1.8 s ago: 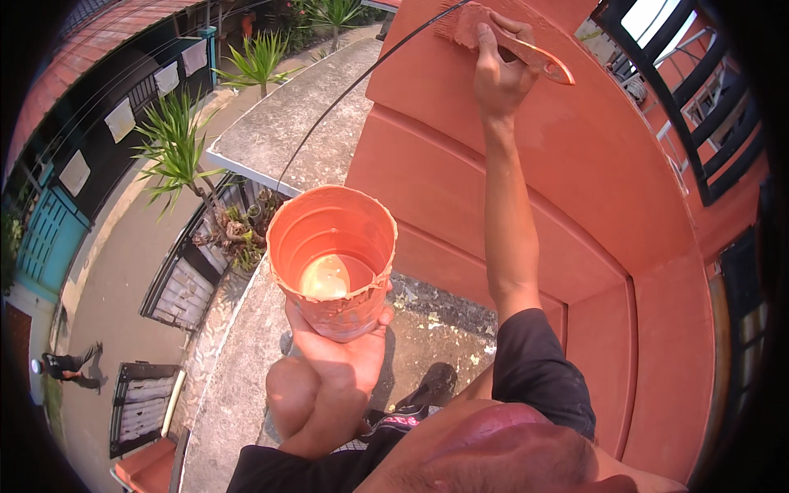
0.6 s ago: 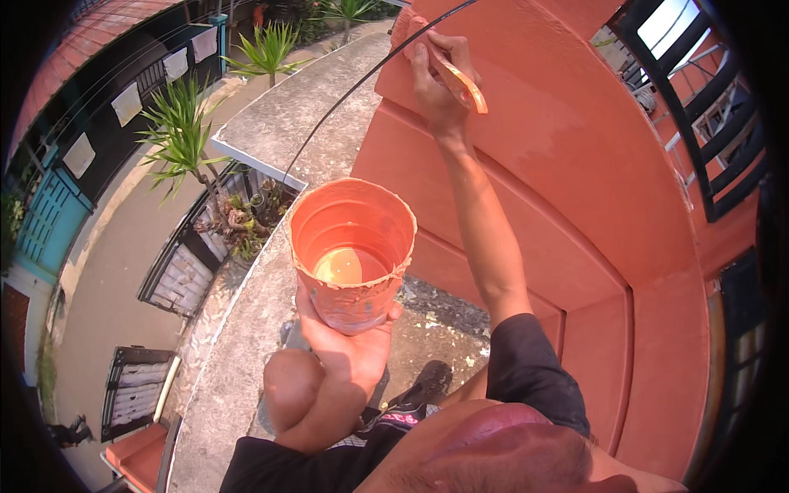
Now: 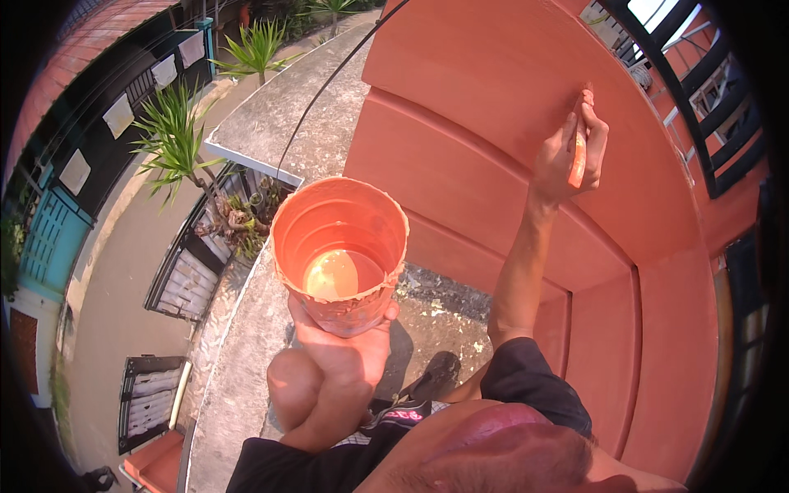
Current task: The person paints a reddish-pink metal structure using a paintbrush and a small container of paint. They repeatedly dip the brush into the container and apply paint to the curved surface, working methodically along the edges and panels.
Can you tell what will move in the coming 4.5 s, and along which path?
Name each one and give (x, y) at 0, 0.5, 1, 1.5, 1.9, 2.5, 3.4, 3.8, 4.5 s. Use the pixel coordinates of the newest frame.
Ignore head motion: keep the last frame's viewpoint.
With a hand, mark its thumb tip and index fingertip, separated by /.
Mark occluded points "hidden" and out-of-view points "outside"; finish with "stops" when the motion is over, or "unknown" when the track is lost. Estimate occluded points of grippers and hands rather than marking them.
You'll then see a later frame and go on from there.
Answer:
plastic paint container: (340, 254) (356, 261) (424, 255) (495, 273) (489, 284) (477, 299) (467, 293) (468, 285) (478, 281)
paintbrush: (581, 136) (477, 66) (633, 200) (619, 279) (568, 297) (540, 306) (533, 299) (546, 292) (546, 271)
left hand: (287, 278)/(335, 245) (314, 284)/(362, 250) (381, 272)/(422, 250) (472, 264)/(493, 266) (471, 270)/(489, 271) (456, 278)/(474, 281) (445, 279)/(470, 283) (451, 276)/(474, 277) (455, 276)/(466, 272)
right hand: (571, 114)/(578, 106) (462, 59)/(469, 50) (628, 188)/(632, 182) (617, 271)/(624, 257) (570, 292)/(572, 280) (539, 301)/(543, 294) (529, 306)/(534, 294) (540, 294)/(550, 289) (545, 267)/(545, 271)

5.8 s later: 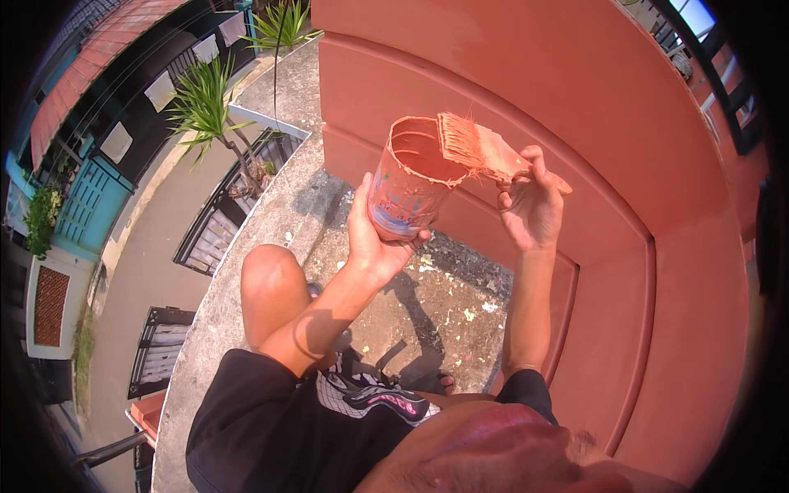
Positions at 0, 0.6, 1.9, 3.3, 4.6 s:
plastic paint container: (417, 177) (335, 160) (318, 165) (315, 168) (323, 176)
paintbrush: (499, 157) (459, 53) (344, 22) (359, 35) (423, 73)
left hand: (363, 173)/(408, 176) (279, 172)/(324, 158) (255, 187)/(290, 167) (250, 191)/(287, 170) (263, 191)/(302, 174)
right hand: (539, 159)/(529, 156) (485, 59)/(482, 60) (338, 22)/(343, 2) (351, 37)/(349, 15) (417, 66)/(428, 45)

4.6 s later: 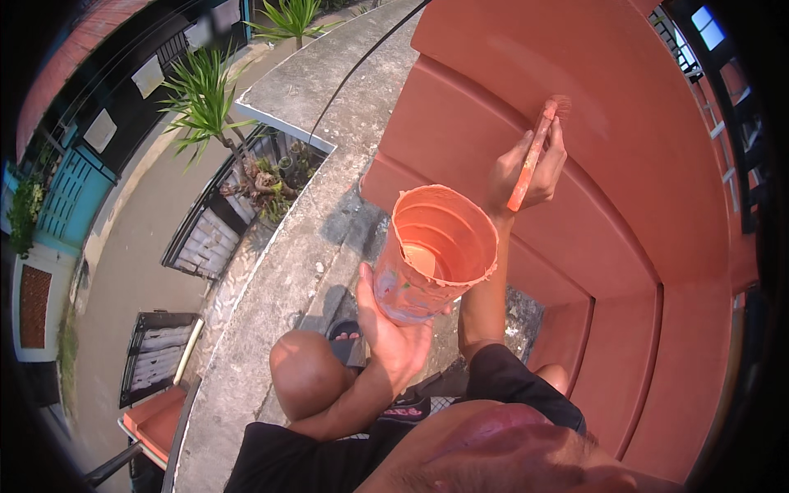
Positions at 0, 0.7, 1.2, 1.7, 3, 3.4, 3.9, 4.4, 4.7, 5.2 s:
plastic paint container: (432, 254) (417, 252) (427, 253) (433, 259) (424, 269) (425, 269) (434, 264) (434, 269) (438, 267) (428, 268)
paintbrush: (538, 145) (609, 214) (505, 142) (634, 227) (600, 154) (502, 70) (627, 160) (405, 75) (514, 87) (466, 73)
left hand: (354, 267)/(399, 244) (371, 265)/(411, 243) (383, 265)/(417, 242) (380, 269)/(411, 245) (344, 275)/(384, 251) (344, 275)/(383, 249) (344, 277)/(396, 246) (337, 281)/(385, 249) (340, 281)/(384, 252) (331, 282)/(373, 248)
right hand: (530, 133)/(551, 118) (605, 207)/(620, 199) (501, 137)/(521, 118) (632, 215)/(643, 209) (598, 138)/(617, 125) (489, 61)/(501, 39) (624, 146)/(639, 135) (404, 68)/(402, 41) (504, 79)/(520, 61) (456, 70)/(465, 50)

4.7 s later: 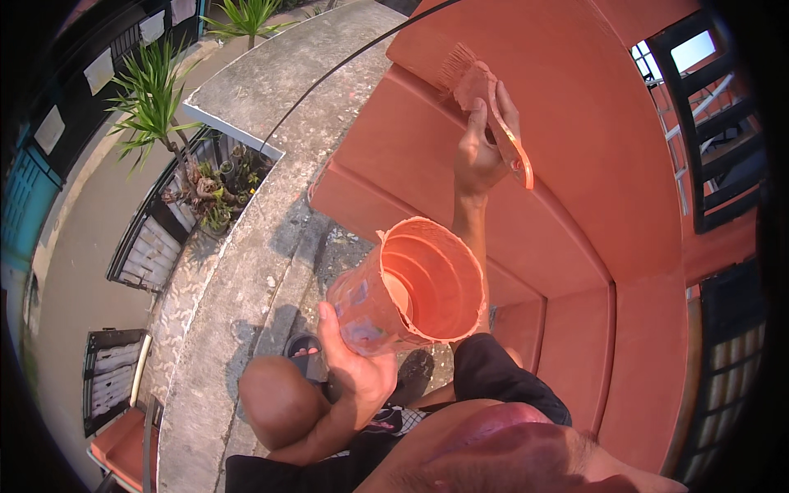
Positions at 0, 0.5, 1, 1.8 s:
plastic paint container: (411, 286) (400, 288) (391, 283) (392, 275)
paintbrush: (489, 106) (441, 87) (453, 64) (530, 103)
left hand: (311, 306)/(353, 272) (302, 309)/(340, 268) (297, 307)/(336, 267) (301, 301)/(337, 263)
right hand: (480, 97)/(499, 80) (431, 84)/(442, 64) (444, 58)/(461, 39) (516, 80)/(536, 69)

